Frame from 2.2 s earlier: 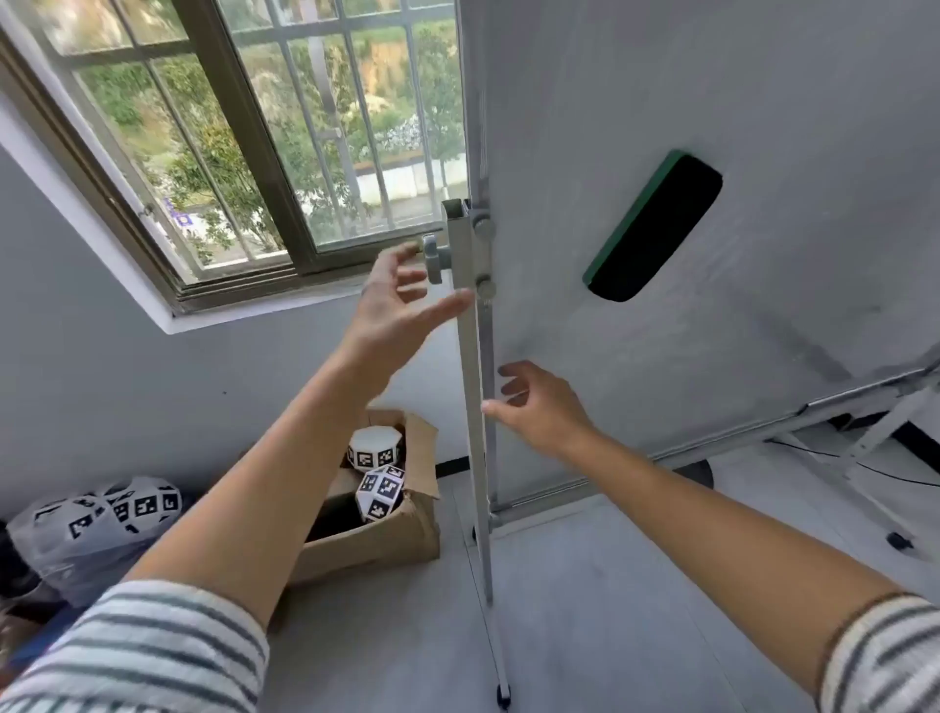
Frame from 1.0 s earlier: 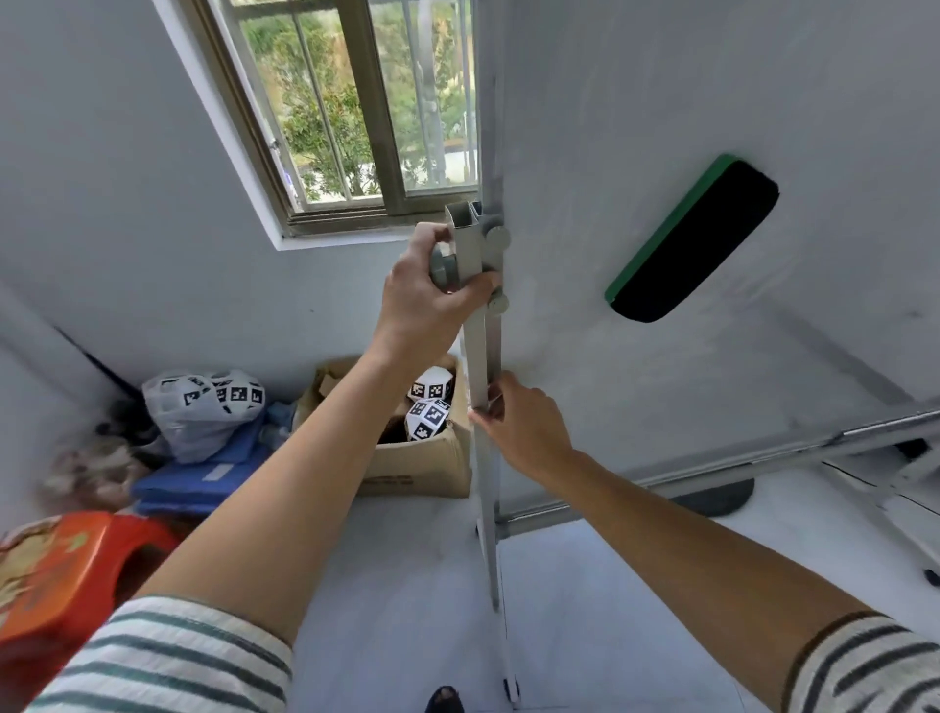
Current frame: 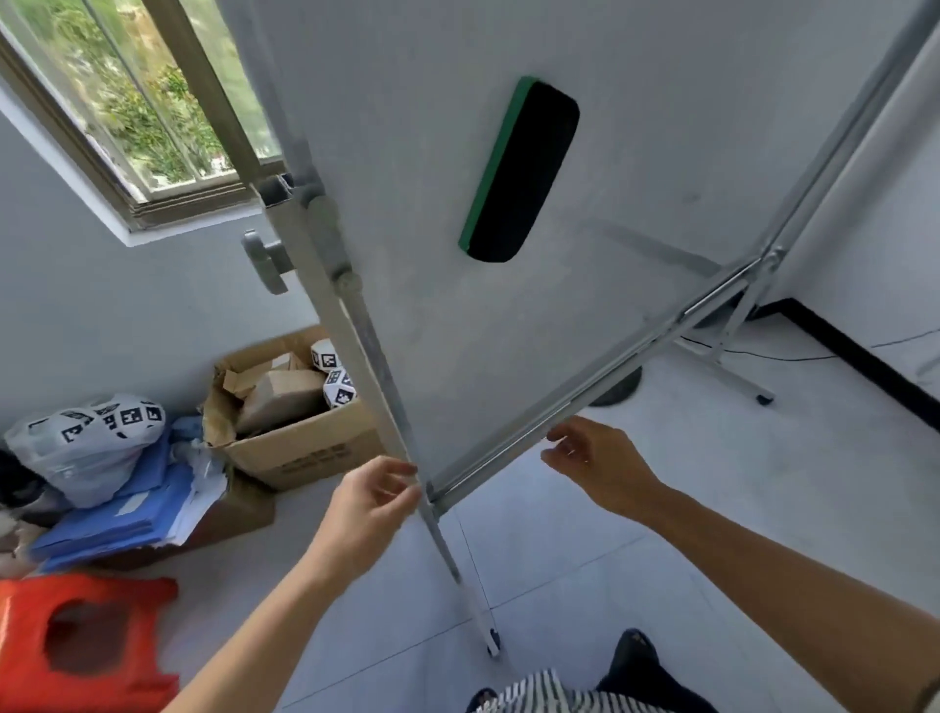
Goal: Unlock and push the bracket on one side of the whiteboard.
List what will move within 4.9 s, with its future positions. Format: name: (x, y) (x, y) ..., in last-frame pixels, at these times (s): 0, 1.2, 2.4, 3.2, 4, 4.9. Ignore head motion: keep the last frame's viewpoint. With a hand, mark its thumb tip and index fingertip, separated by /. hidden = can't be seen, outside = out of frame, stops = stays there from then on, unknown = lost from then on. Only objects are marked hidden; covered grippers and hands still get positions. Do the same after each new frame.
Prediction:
whiteboard on wheeled stand: (617, 191) (617, 191) outside outside outside outside
left hand: (421, 486)/(420, 476) (825, 263)/(830, 259) outside outside outside outside
right hand: (543, 453)/(549, 445) outside (886, 109)/(857, 91) outside outside outside

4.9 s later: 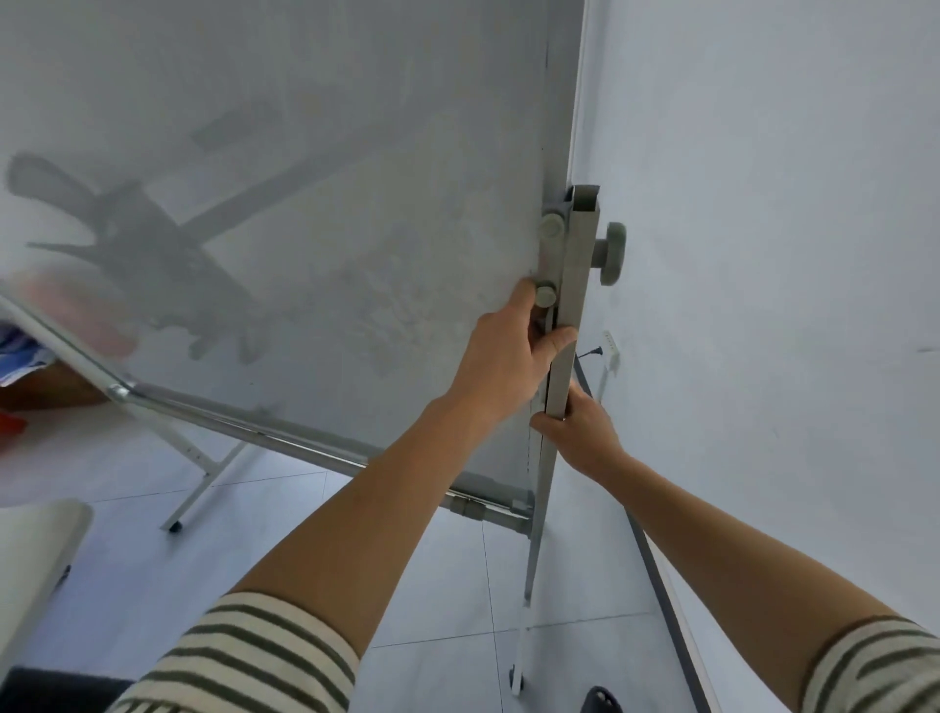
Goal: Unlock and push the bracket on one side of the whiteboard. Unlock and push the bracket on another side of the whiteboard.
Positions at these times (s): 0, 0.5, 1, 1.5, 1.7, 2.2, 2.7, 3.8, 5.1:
whiteboard on wheeled stand: (294, 228) (302, 353) (271, 448) outside outside (529, 404) (529, 404) outside (349, 186)
left hand: (576, 328)/(550, 297) (716, 647)/(677, 572) outside unknown
right hand: (533, 420)/(544, 411) (614, 624)/(629, 590) outside outside unknown

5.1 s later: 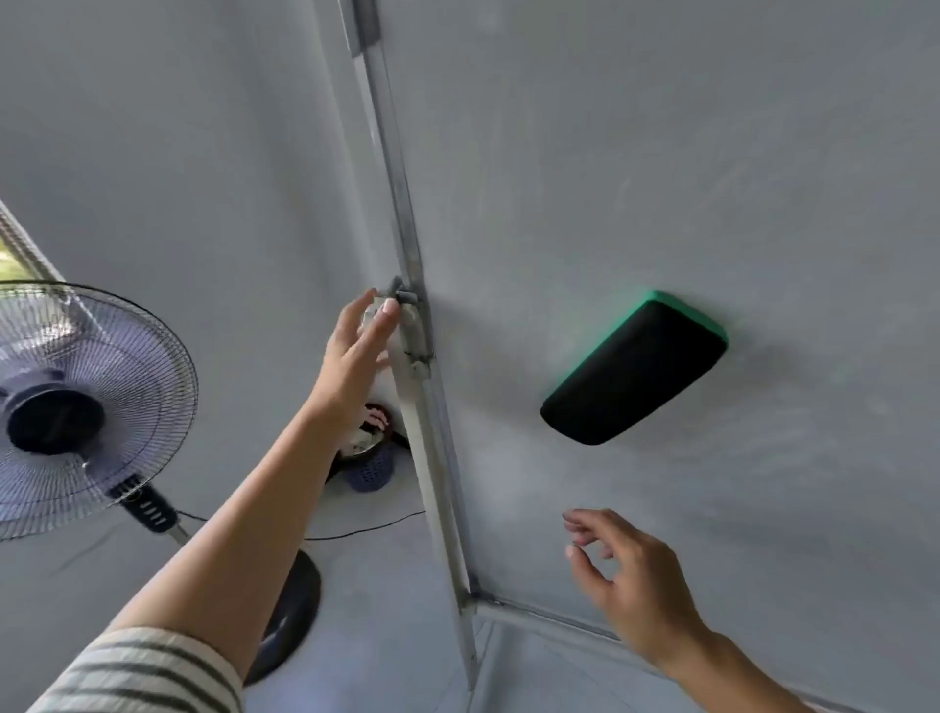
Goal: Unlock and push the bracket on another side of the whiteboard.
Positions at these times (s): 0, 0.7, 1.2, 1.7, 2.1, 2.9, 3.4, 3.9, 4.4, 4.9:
whiteboard on wheeled stand: (676, 338) (746, 304) (769, 274) (687, 265) (712, 247) outside hidden hidden hidden hidden
left hand: (400, 303)/(399, 299) (538, 348)/(542, 335) (547, 336)/(561, 341) (576, 297)/(599, 256) (589, 303)/(617, 262) outside outside unknown
right hand: (568, 552)/(561, 524) (514, 456)/(535, 447) (519, 417)/(562, 427) (541, 378)/(591, 399) (551, 393)/(560, 391) (801, 497)/(812, 510) outside outside unknown

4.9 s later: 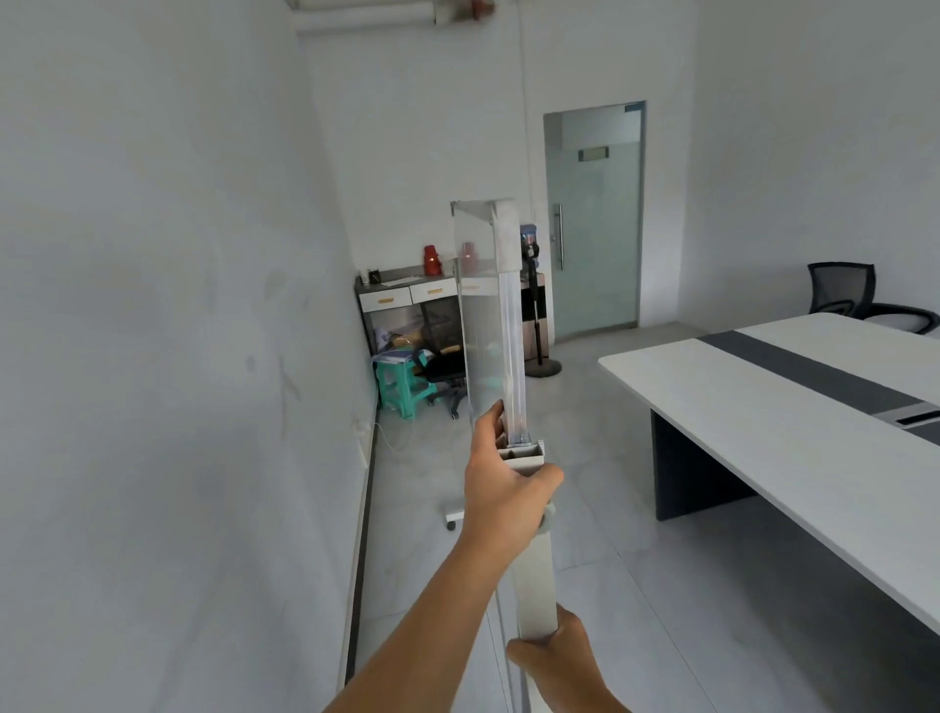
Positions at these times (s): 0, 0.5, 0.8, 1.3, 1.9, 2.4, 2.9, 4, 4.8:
whiteboard on wheeled stand: (492, 353) (477, 295) (481, 278) (493, 262) (506, 241) (525, 239) (543, 227) (569, 220) (574, 220)
left hand: (550, 474)/(515, 405) (503, 356)/(490, 321) (498, 327)/(491, 298) (498, 292)/(494, 270) (508, 266)/(507, 248) (522, 255)/(523, 242) (539, 244)/(540, 233) (564, 231)/(566, 224) (563, 227)/(567, 221)
right hand: (514, 656)/(529, 643) (482, 470)/(490, 466) (481, 423)/(490, 419) (483, 362)/(486, 356) (497, 322)/(502, 321) (511, 303)/(514, 299) (529, 288)/(531, 285) (554, 267)/(562, 265) (557, 261)/(561, 258)

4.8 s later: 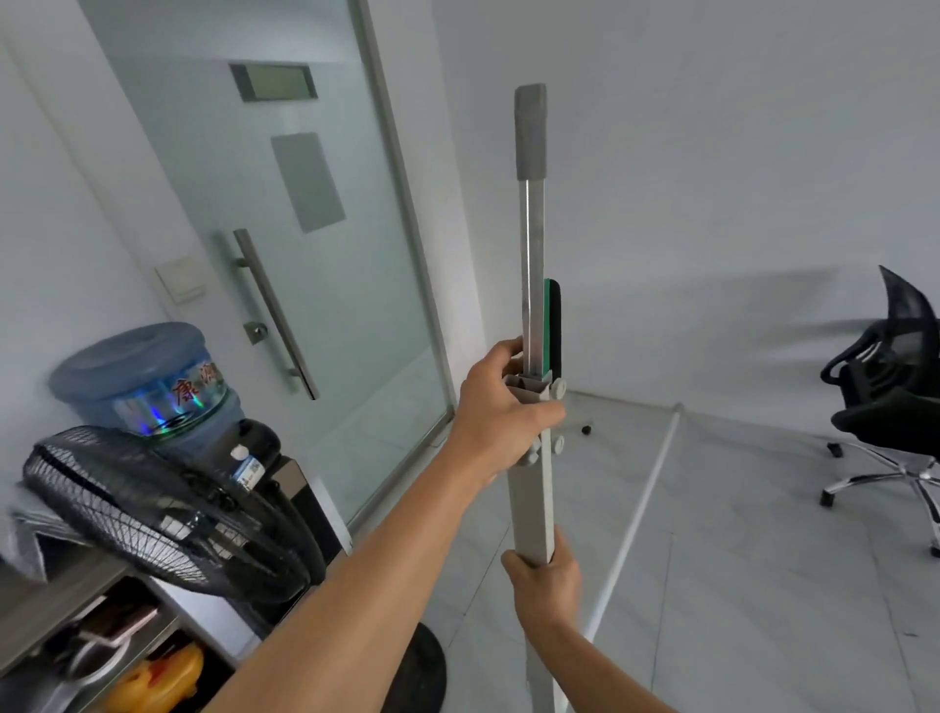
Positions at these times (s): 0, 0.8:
whiteboard on wheeled stand: (533, 331) (394, 329)
left hand: (549, 415)/(549, 362) (337, 456)/(336, 410)
right hand: (512, 563)/(527, 539) (354, 589)/(385, 547)

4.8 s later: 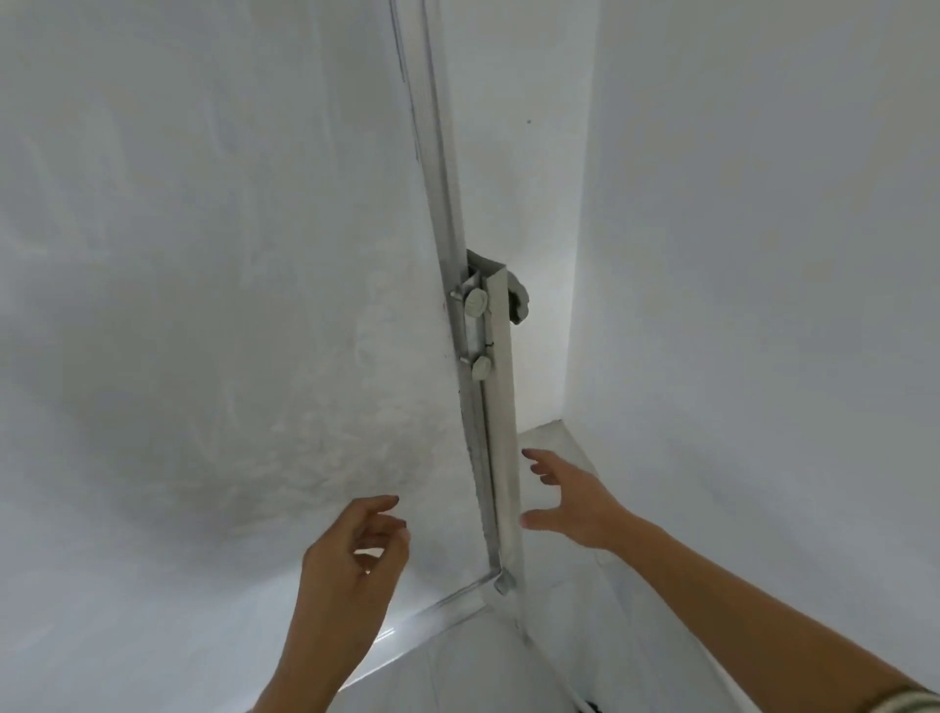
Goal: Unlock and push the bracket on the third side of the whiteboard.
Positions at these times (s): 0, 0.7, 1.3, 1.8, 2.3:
whiteboard on wheeled stand: (242, 338) (202, 391) outside hidden hidden
left hand: (401, 538)/(408, 512) (544, 416)/(488, 401) (614, 633)/(510, 612) outside unknown
right hand: (518, 525)/(525, 457) (512, 539)/(499, 497) outside/(509, 644) outside outside

